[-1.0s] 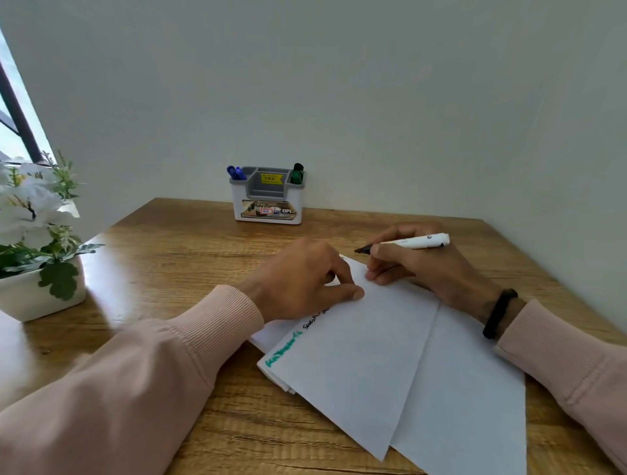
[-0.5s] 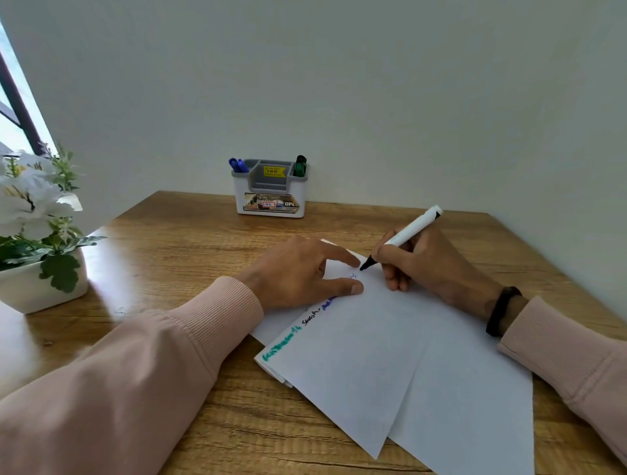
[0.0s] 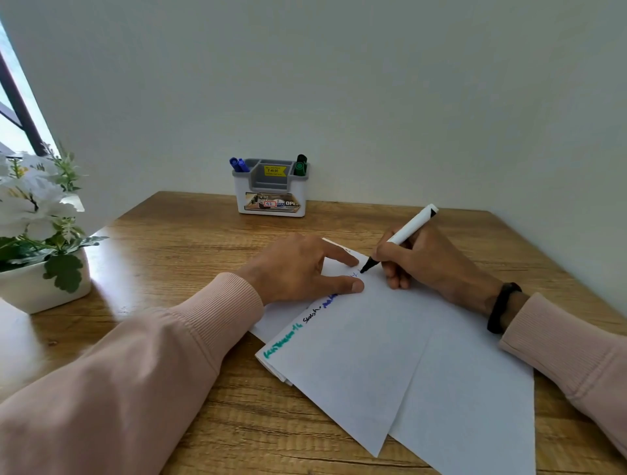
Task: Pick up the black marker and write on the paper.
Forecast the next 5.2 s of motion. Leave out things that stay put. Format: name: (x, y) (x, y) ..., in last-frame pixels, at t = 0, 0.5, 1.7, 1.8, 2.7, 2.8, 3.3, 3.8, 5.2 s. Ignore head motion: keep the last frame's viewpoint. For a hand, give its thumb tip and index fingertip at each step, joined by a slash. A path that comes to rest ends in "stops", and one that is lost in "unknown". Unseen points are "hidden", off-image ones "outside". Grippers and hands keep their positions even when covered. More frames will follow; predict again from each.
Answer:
black marker with white barrel: (401, 236) (401, 235) (387, 228) (385, 228) (389, 225) (390, 225) (393, 223) (403, 219) (355, 262)
left hand: (363, 278)/(361, 254) (363, 277)/(359, 254) (364, 277)/(359, 255) (364, 278)/(360, 255) (364, 278)/(360, 255) (363, 277)/(359, 254) (363, 277)/(359, 254) (364, 279)/(359, 255) (322, 207)/(323, 196)
right hand: (376, 252)/(384, 264) (375, 250)/(383, 262) (362, 251)/(364, 261) (363, 250)/(366, 262) (366, 248)/(378, 259) (367, 248)/(378, 258) (369, 243)/(383, 258) (376, 238)/(385, 254) (341, 257)/(334, 237)

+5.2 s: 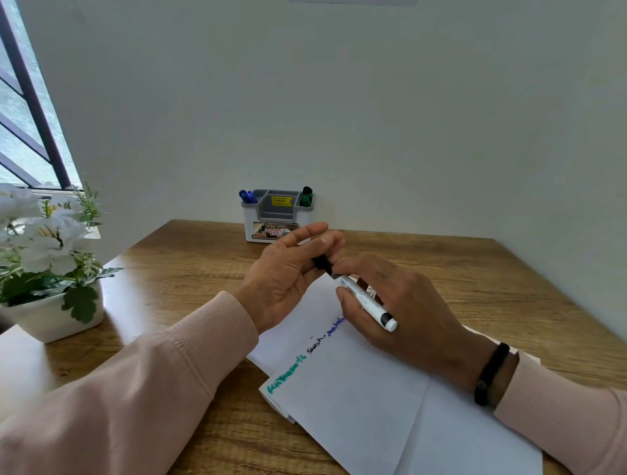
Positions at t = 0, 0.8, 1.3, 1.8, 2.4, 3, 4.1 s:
black marker with white barrel: (358, 294) (394, 296) (311, 187) (256, 185) (257, 191) (247, 187) (265, 184)
left hand: (326, 239)/(327, 228) (388, 241)/(390, 248) (279, 199)/(276, 185) (251, 171)/(241, 167) (250, 176)/(245, 169) (245, 187)/(241, 182) (332, 260)/(332, 283)
right hand: (344, 290)/(337, 270) (368, 268)/(351, 272) (360, 249)/(362, 254) (384, 236)/(368, 261) (380, 239)/(366, 267) (378, 241)/(366, 268) (384, 233)/(370, 253)

